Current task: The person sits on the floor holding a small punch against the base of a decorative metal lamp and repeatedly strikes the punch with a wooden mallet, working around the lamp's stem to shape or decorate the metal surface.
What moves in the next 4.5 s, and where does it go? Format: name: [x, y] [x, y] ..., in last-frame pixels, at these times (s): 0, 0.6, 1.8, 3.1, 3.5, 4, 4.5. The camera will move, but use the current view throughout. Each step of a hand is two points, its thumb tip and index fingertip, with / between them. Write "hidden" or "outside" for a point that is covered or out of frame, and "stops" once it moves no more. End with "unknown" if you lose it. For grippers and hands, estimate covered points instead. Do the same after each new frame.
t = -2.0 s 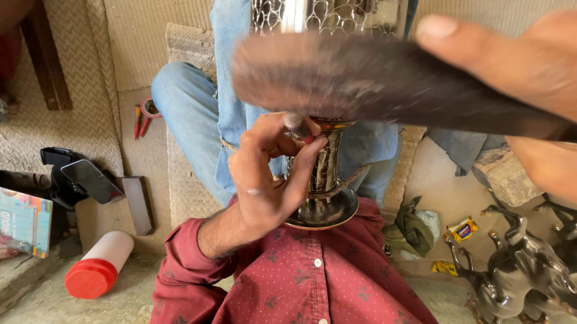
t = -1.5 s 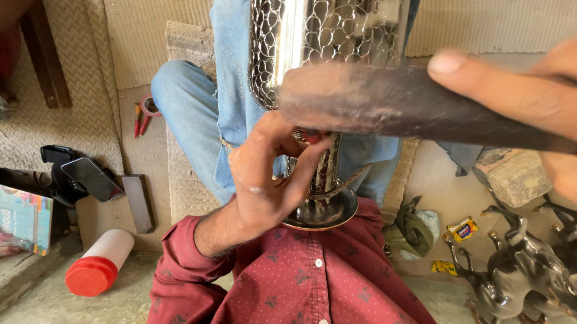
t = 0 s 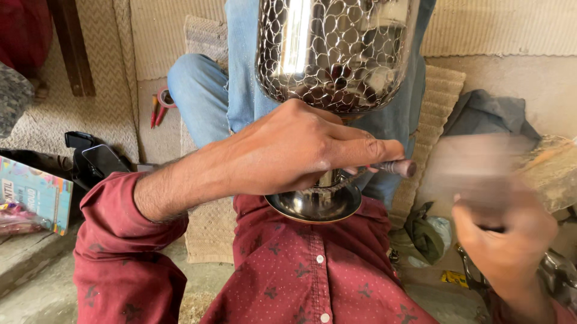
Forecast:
small metal punch with red band: [383, 166] [329, 124] hidden [326, 131] [348, 139] [364, 179] [356, 211]
dark wooden mallet stick: [482, 184] [477, 138] [399, 112] [495, 71] [542, 108] [544, 218] [501, 278]
left hand: [321, 169]/[401, 145] [322, 139]/[330, 96] [288, 148]/[244, 126] [321, 148]/[323, 114] [329, 154]/[350, 122] [306, 186]/[382, 166] [314, 198]/[385, 210]
right hand: [462, 200]/[488, 186] [481, 174]/[521, 154] [502, 112]/[423, 73] [522, 143]/[515, 109] [499, 177]/[504, 153] [474, 214]/[494, 218] [434, 223]/[439, 228]

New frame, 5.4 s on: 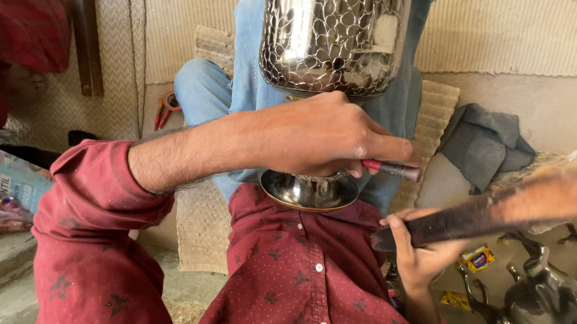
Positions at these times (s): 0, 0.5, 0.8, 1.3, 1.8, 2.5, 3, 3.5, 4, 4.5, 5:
small metal punch with red band: [382, 167] [378, 183] [379, 178] [368, 142] [322, 115] [376, 132] [391, 158] [402, 157] [405, 149] [333, 130] hidden
dark wooden mallet stick: [478, 216] [488, 258] [437, 207] [455, 179] [534, 83] [494, 133] [440, 184] [497, 208] [454, 175] [447, 130] [418, 148]
left hand: [357, 177]/[415, 160] [354, 189]/[422, 186] [351, 178]/[420, 174] [338, 152]/[382, 126] [335, 131]/[323, 91] [353, 151]/[394, 111] [358, 167]/[422, 143] [356, 161]/[433, 137] [367, 160]/[430, 134] [345, 137]/[328, 101] [327, 165]/[316, 138]
right hand: [396, 216]/[435, 208] [421, 227]/[497, 240] [417, 214]/[487, 219] [420, 199]/[458, 183] [472, 148]/[493, 123] [479, 172]/[501, 147] [420, 206]/[450, 183] [435, 204]/[496, 196] [437, 194]/[490, 175] [454, 163]/[487, 123] [513, 162]/[500, 125]

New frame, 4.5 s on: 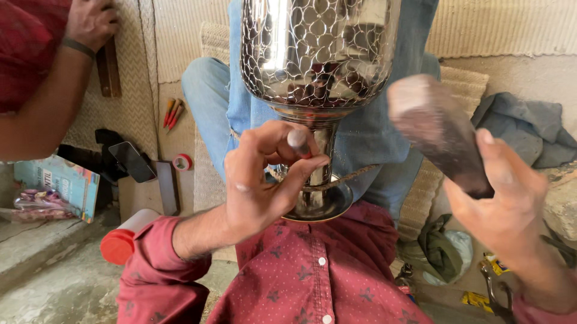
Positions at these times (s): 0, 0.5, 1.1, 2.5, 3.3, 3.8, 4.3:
small metal punch with red band: [302, 148] hidden hidden [380, 160] [236, 149] [234, 147] [233, 144]
dark wooden mallet stick: [442, 137] [396, 164] [422, 156] [443, 180] [397, 175] [362, 149] [431, 113]
left hand: [319, 154]/[292, 122] [308, 177]/[289, 155] [306, 166]/[300, 136] [345, 176]/[398, 149] [249, 148]/[222, 127] [234, 196]/[256, 163] [257, 164]/[225, 121]
right hand: [452, 171]/[481, 133] [500, 184]/[486, 142] [529, 182]/[464, 143] [393, 208]/[424, 187] [332, 224]/[361, 195] [341, 211]/[351, 180] [378, 199]/[418, 141]

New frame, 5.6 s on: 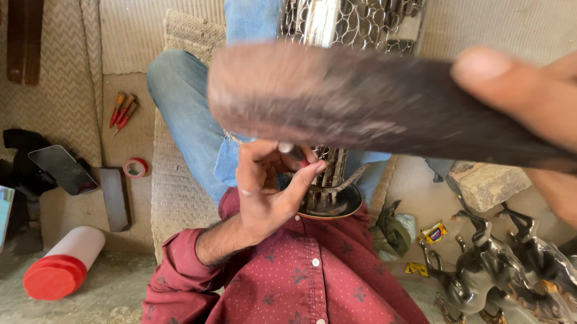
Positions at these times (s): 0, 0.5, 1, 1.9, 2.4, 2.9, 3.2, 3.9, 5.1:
small metal punch with red band: [297, 157] [300, 165] [296, 157] [338, 156] [378, 155] [391, 185] [388, 198] [398, 163] [404, 170]
dark wooden mallet stick: [401, 106] [396, 128] [398, 81] [431, 136] [437, 149] [495, 220] [452, 218] [469, 236] [419, 172]
left hand: [317, 166]/[286, 147] [315, 167]/[279, 147] [319, 167]/[284, 148] [342, 162]/[336, 140] [363, 168]/[395, 138] [343, 190]/[419, 176] [347, 196]/[414, 192] [383, 176]/[418, 157] [384, 183]/[432, 157]
right hand: [493, 140]/[441, 95] [486, 146]/[416, 122] [470, 137]/[437, 105] [481, 167]/[463, 117] [457, 185]/[470, 153] [440, 202]/[469, 202] [416, 207]/[440, 210] [405, 206]/[450, 202] [404, 196]/[440, 179]

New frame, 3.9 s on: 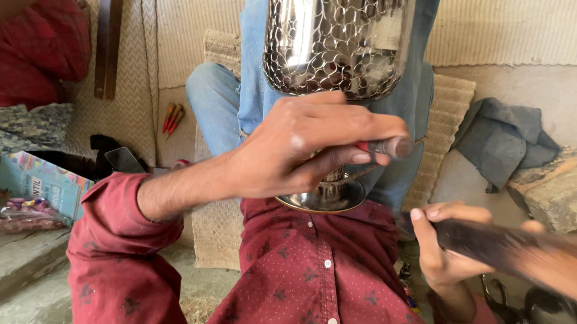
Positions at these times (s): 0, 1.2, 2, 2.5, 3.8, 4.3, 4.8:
small metal punch with red band: [373, 146] [399, 160] [391, 198] [402, 183] [353, 133] [383, 135] [398, 127]
dark wooden mallet stick: [500, 249] [445, 172] [429, 216] [494, 234] [541, 117] [503, 98] [533, 171]
left hand: [360, 162]/[394, 137] [377, 175]/[431, 143] [368, 196]/[432, 193] [373, 187]/[442, 176] [355, 145]/[356, 107] [367, 151]/[398, 114] [380, 147]/[420, 106]
right hand: [419, 209]/[474, 205] [428, 200]/[471, 180] [416, 211]/[436, 211] [432, 210]/[499, 215] [485, 157]/[509, 142] [484, 165]/[499, 115] [483, 171]/[502, 171]

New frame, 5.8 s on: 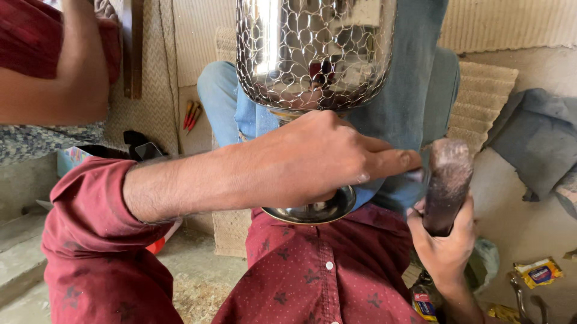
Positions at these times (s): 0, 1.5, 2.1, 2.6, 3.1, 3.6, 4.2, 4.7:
small metal punch with red band: [404, 174] [329, 133] [325, 140] [256, 160] [270, 158] [285, 157] [286, 167] [259, 156]
dark wooden mallet stick: [446, 187] [456, 118] [449, 121] [409, 114] [348, 153] [432, 105] outside [454, 80]
left hand: [337, 168]/[418, 150] [331, 145]/[324, 110] [322, 154]/[320, 129] [282, 169]/[239, 146] [275, 172]/[254, 153] [285, 169]/[278, 142] [283, 182]/[294, 149] [269, 165]/[258, 133]
right hand: [412, 210]/[446, 190] [484, 168]/[505, 135] [488, 167]/[496, 104] [475, 161]/[440, 136] [430, 174]/[355, 128] [474, 187]/[440, 124] [520, 204]/[544, 194] [474, 174]/[451, 111]

